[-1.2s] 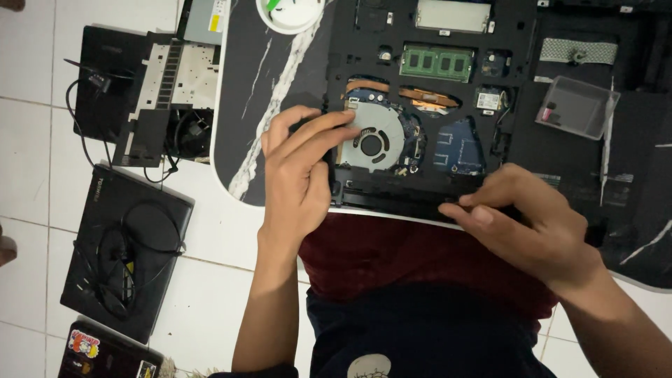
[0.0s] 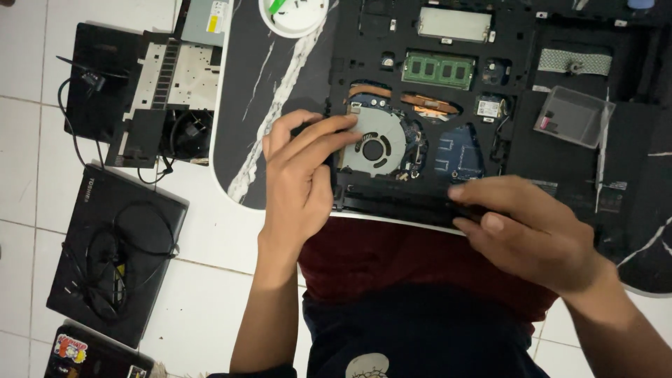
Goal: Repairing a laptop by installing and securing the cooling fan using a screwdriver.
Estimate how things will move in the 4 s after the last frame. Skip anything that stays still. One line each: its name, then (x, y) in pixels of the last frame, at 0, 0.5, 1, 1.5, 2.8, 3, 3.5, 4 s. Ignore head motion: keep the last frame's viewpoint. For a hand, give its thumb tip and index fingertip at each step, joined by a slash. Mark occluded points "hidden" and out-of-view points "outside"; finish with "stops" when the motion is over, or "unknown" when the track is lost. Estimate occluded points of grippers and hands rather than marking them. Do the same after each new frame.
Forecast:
left hand: (313, 156)/(360, 139) (315, 156)/(360, 137) (314, 158)/(359, 138) (313, 160)/(359, 139) (431, 202)/(439, 176) (431, 202)/(439, 179) (428, 205)/(436, 184) (426, 206)/(431, 184)
right hand: (462, 228)/(480, 216) (489, 232)/(484, 219) (475, 230)/(478, 212) (478, 238)/(465, 219) (470, 234)/(474, 219) (453, 221)/(469, 195) (467, 223)/(471, 211) (450, 221)/(469, 206)

